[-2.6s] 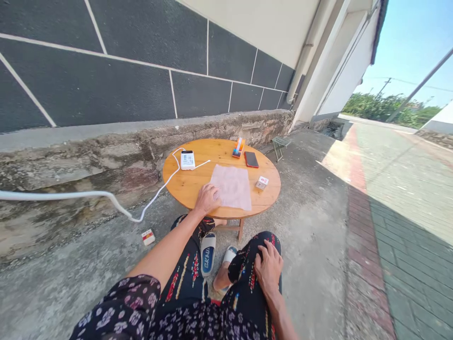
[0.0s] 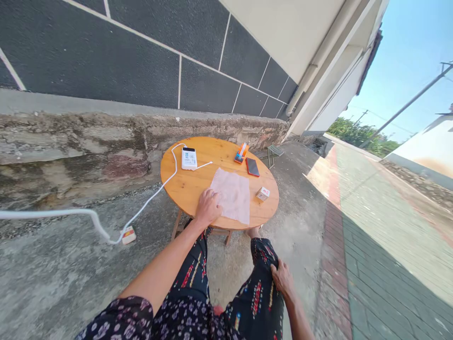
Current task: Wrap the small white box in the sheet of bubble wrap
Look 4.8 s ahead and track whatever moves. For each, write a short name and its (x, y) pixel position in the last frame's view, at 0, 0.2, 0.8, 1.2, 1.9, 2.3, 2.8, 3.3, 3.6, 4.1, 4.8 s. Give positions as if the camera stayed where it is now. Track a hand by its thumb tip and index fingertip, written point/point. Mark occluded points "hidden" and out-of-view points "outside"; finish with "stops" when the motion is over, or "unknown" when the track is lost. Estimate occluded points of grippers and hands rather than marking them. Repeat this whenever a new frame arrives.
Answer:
small white box: (263, 195) (263, 195) (263, 195) (263, 195) (263, 195) (250, 188) (228, 190) stops
pink bubble wrap sheet: (231, 195) (231, 195) (231, 195) (231, 195) (231, 195) (231, 195) (231, 195) (231, 195) (231, 195) (231, 195) (229, 185)
left hand: (217, 205)/(221, 197) (217, 204)/(221, 194) (224, 199)/(230, 191) (223, 198)/(228, 190) (218, 194)/(223, 191) (215, 198)/(220, 195) (215, 198)/(219, 197) (213, 197)/(218, 198) (213, 198)/(218, 198) (212, 196)/(218, 195) (223, 190)/(225, 193)
right hand: (272, 267)/(270, 262) (259, 273)/(259, 271) (233, 195)/(229, 187) (236, 199)/(233, 192) (264, 195)/(268, 186) (249, 190)/(252, 183) (230, 194)/(229, 183) (230, 195)/(228, 184) (231, 195)/(229, 185) (231, 214)/(230, 209) (242, 191)/(239, 193)

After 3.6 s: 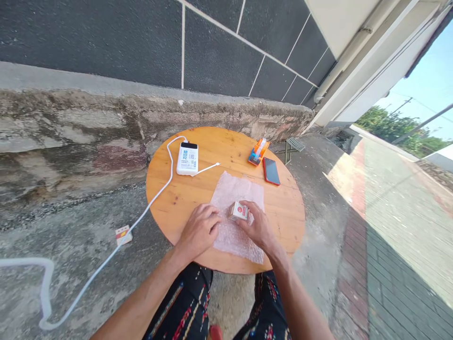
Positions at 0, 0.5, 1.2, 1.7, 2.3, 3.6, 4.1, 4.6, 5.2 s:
small white box: (239, 212) (240, 211) (240, 211) (242, 210) (240, 220) stops
pink bubble wrap sheet: (238, 218) (238, 218) (239, 200) (240, 200) stops
left hand: (215, 223)/(222, 224) (214, 224)/(222, 222) (230, 218)/(233, 222) (237, 207)/(241, 205) (235, 214)/(238, 215) (220, 215)/(212, 224) (226, 215)/(214, 200) (230, 218)/(223, 223) (229, 216)/(227, 218)
right hand: (241, 220)/(239, 204) (240, 256)/(239, 247) (259, 223)/(255, 225) (258, 213)/(257, 204) (247, 231)/(240, 222) (245, 227)/(239, 224) stops

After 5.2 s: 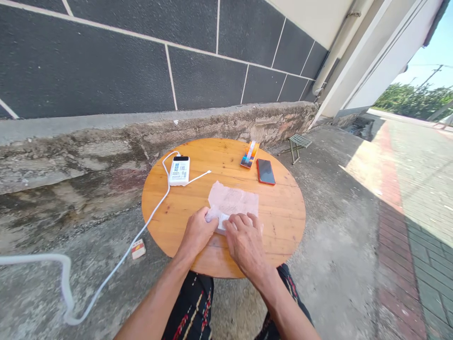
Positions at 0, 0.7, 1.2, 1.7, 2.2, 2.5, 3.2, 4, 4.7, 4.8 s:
pink bubble wrap sheet: (232, 207) (233, 206) (233, 206) (236, 206) (240, 208) (240, 207) (234, 207) (236, 214) stops
left hand: (215, 220)/(214, 222) (214, 218)/(211, 223) (215, 218)/(215, 220) (218, 219)/(218, 221) (220, 221)/(220, 222) (218, 226)/(222, 220) (218, 225)/(229, 227) (221, 230)/(228, 234) stops
right hand: (228, 230)/(224, 228) (229, 230)/(224, 228) (227, 229)/(224, 229) (228, 229)/(224, 228) (229, 230)/(227, 230) (229, 230)/(226, 229) (233, 230)/(227, 220) (260, 231)/(260, 221) (251, 228)/(254, 235) (250, 229)/(255, 239)

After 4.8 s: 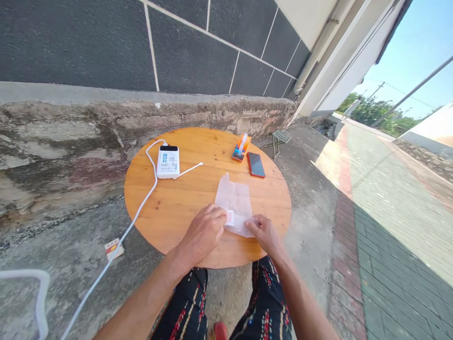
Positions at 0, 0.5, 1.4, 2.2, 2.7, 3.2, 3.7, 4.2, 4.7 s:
pink bubble wrap sheet: (234, 207) (232, 205) (234, 205) (232, 203) (229, 201) (227, 200) (226, 200) (226, 199) (227, 204)
left hand: (220, 223)/(227, 228) (219, 223)/(225, 227) (220, 223)/(226, 227) (221, 223)/(228, 228) (223, 223)/(228, 229) (222, 224)/(229, 230) (219, 223)/(226, 221) (226, 215)/(230, 215) (223, 218)/(229, 221)
right hand: (247, 220)/(250, 228) (247, 224)/(252, 223) (240, 220)/(247, 211) (239, 212)/(245, 201) (235, 209)/(241, 199) (236, 213)/(236, 203) (231, 223)/(229, 203) (232, 224)/(231, 198) (243, 216)/(236, 203)

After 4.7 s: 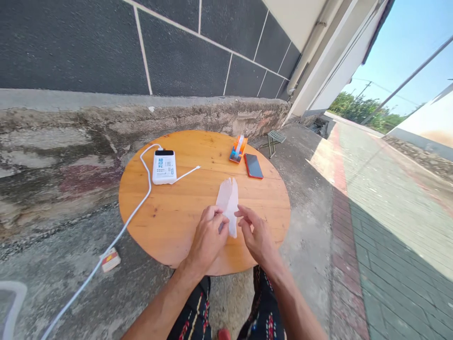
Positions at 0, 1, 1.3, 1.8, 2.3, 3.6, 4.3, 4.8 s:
small white box: (224, 226) hidden hidden (227, 223) (226, 223) (224, 239) (224, 239) (222, 229)
pink bubble wrap sheet: (227, 208) (227, 203) (227, 203) (228, 206) (230, 205) (224, 221) (224, 222) (222, 217)
left hand: (224, 222)/(229, 225) (227, 220)/(230, 227) (227, 219)/(231, 226) (226, 221)/(229, 225) (225, 222)/(229, 226) (216, 245)/(225, 225) (216, 218)/(213, 224) (212, 216)/(210, 221)
right hand: (244, 220)/(237, 206) (233, 200)/(227, 203) (232, 203)/(223, 203) (233, 230)/(231, 212) (233, 232)/(227, 219) (230, 248)/(226, 231) (230, 247)/(227, 237) (230, 237)/(230, 227)

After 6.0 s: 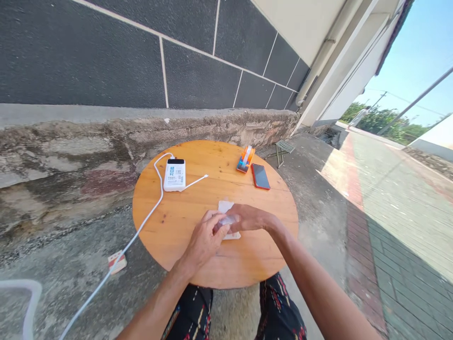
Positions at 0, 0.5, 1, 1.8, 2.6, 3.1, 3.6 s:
small white box: (229, 227) (231, 227) (231, 242) (230, 241) (230, 241) (224, 238) (226, 238)
pink bubble wrap sheet: (228, 221) (231, 223) (231, 237) (229, 237) (230, 239) (224, 238) (226, 238)
left hand: (226, 223)/(229, 215) (229, 218)/(228, 228) (227, 247)/(228, 233) (225, 246)/(229, 234) (225, 246)/(229, 234) (226, 245)/(225, 226) (226, 243)/(229, 226)
right hand: (228, 232)/(224, 223) (232, 229)/(230, 219) (233, 244)/(233, 230) (235, 214)/(232, 214) (239, 215)/(233, 207) (234, 239)/(226, 232) (236, 239)/(227, 232)

